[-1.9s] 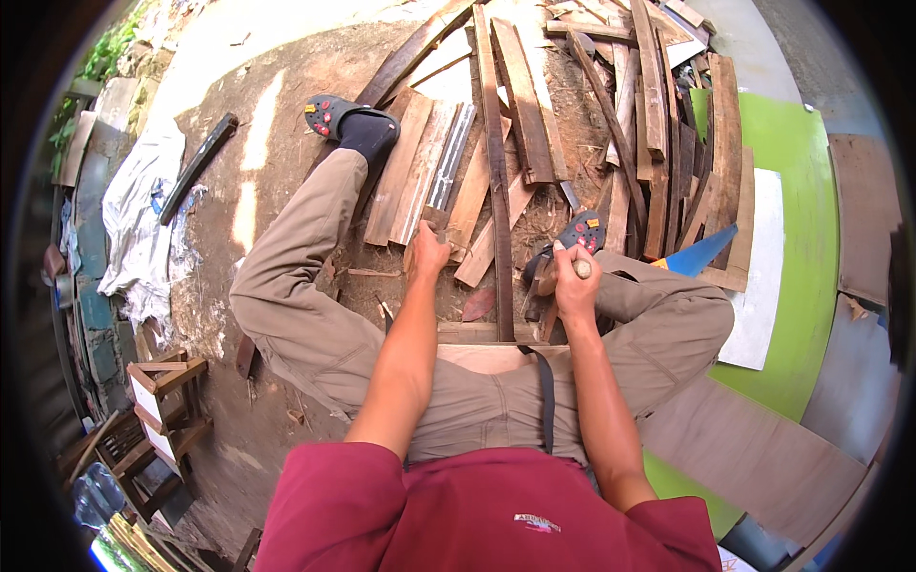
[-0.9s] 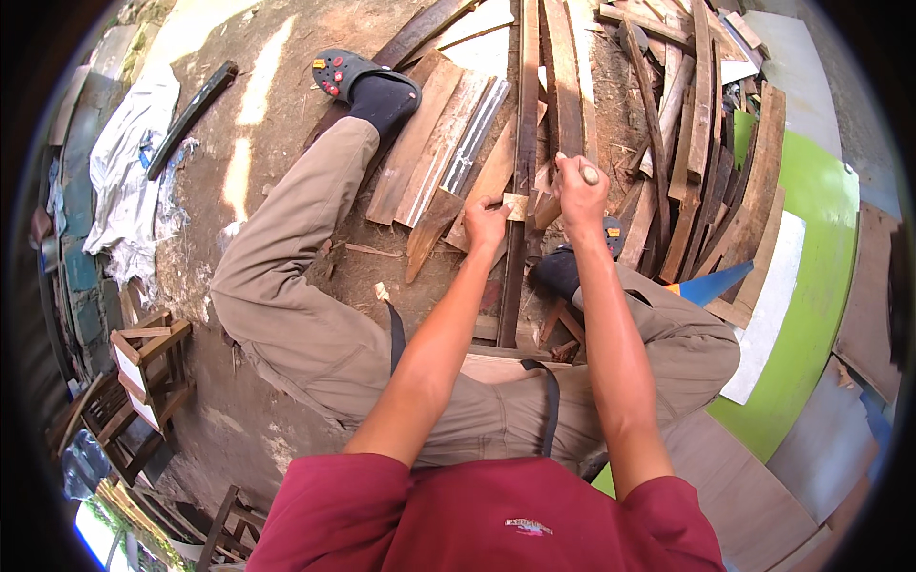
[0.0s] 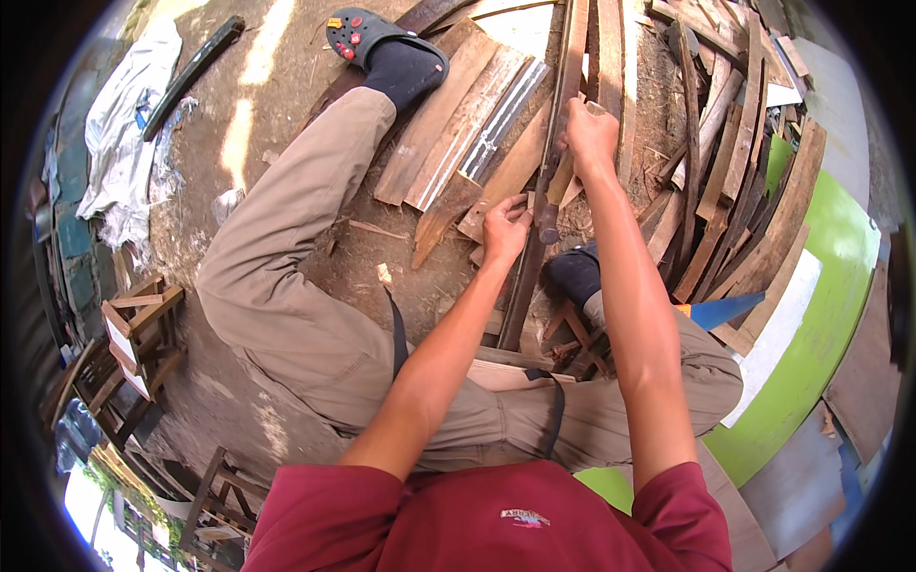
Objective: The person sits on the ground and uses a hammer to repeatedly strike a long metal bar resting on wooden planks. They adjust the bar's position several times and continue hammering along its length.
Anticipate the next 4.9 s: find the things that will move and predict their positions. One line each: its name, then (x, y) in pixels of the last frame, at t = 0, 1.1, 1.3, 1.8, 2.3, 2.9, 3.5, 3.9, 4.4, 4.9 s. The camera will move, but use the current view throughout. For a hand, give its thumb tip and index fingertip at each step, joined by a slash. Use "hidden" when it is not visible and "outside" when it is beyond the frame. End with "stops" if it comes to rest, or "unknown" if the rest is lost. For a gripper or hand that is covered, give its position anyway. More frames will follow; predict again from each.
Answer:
wooden-handled hammer: (561, 179) (572, 156) (569, 151) (566, 152) (569, 154) (577, 173) (582, 171) (584, 161) (553, 160) (569, 167)
long dark wooden plank: (554, 143) (559, 131) (560, 127) (559, 131) (559, 135) (563, 136) (559, 122) (556, 136) stops
small pale wood block: (530, 203) (543, 203) (543, 204) (556, 213) (553, 213) (550, 211) (546, 213) stops
left hand: (532, 210)/(525, 197) (554, 226)/(533, 194) (549, 223)/(531, 196) (539, 209)/(531, 199) (547, 214)/(532, 200) (555, 232)/(535, 199) (555, 232)/(535, 208) (527, 241)/(514, 232) (496, 212)/(491, 205) (524, 144)/(533, 149)
right hand: (574, 99)/(571, 112) (567, 84)/(569, 92) (562, 80)/(566, 87) (562, 82)/(559, 87) (570, 86)/(572, 92) (576, 96)/(575, 109) (590, 99)/(590, 113) (585, 87)/(593, 101) (561, 92)/(567, 102) (575, 105)/(575, 108)

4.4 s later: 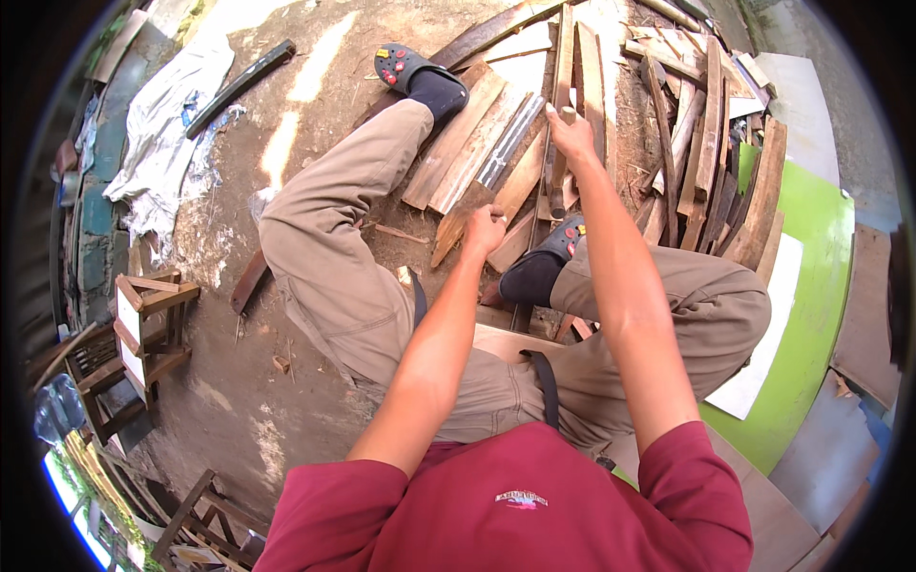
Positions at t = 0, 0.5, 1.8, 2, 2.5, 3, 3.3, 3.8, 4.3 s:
left hand: (512, 217)/(508, 213) (537, 151)/(543, 162) (505, 166)/(532, 183) (525, 156)/(551, 170) (526, 210)/(517, 208) (538, 231)/(522, 195) (545, 229)/(539, 194) (546, 217)/(535, 183) (540, 213)/(536, 177)
right hand: (563, 112)/(569, 123) (575, 121)/(575, 127) (587, 146)/(575, 164) (588, 147)/(575, 165) (572, 144)/(561, 165) (561, 143)/(557, 167) (561, 137)/(558, 160) (582, 112)/(584, 123) (573, 115)/(571, 125)

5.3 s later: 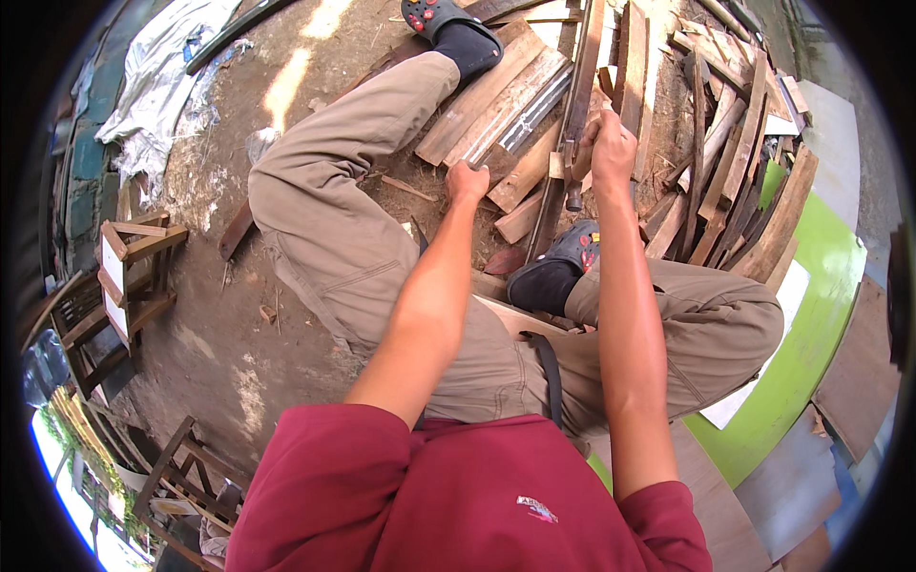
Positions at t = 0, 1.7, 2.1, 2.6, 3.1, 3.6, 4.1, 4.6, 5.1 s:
wooden-handled hammer: (582, 160) (585, 114) (481, 121) stops
left hand: (487, 167)/(470, 163) (474, 172)/(459, 168) (452, 139)/(426, 142) (456, 141)/(450, 147) (522, 111)/(513, 115) (785, 319)/(780, 319) (741, 343)/(741, 335) (718, 352)/(723, 344) (719, 356)/(725, 348)
right hand: (609, 106)/(590, 137) (583, 109)/(594, 99) (557, 224)/(562, 224) (535, 226)/(550, 216) (621, 206)/(613, 218) (649, 338)/(665, 349) (627, 347)/(648, 347) (576, 346)/(592, 339) (573, 323)/(594, 326)

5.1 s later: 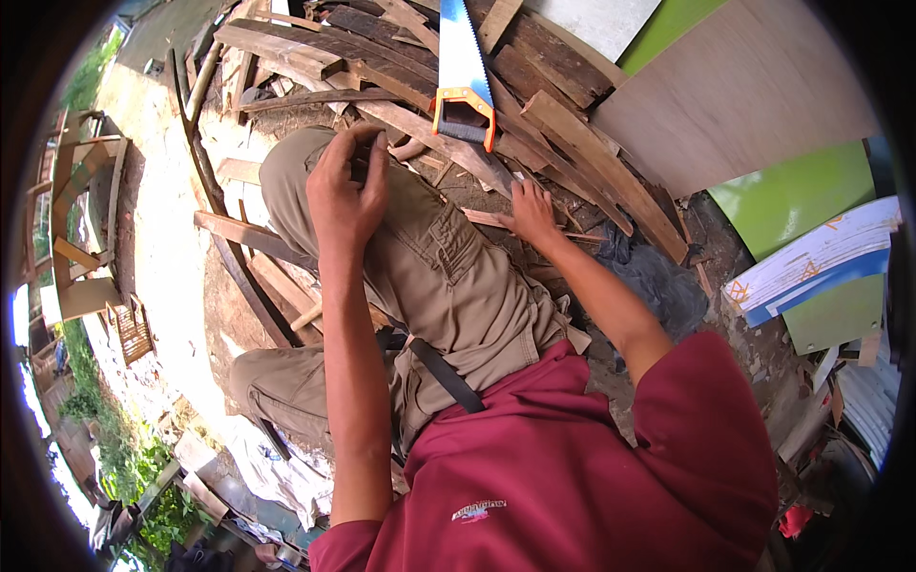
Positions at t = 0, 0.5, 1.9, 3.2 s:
long dark wooden plank: (272, 243) (272, 243) (272, 243) (309, 238)
short thin dark wooden slat: (572, 186) (539, 167) (266, 138) (357, 220)
left hand: (382, 140)/(374, 130) (382, 142)/(374, 134) (311, 292)/(314, 289) (327, 318)/(335, 336)
right hand: (507, 216)/(518, 186) (509, 186)/(515, 171) (288, 172)/(297, 177) (391, 282)/(380, 241)

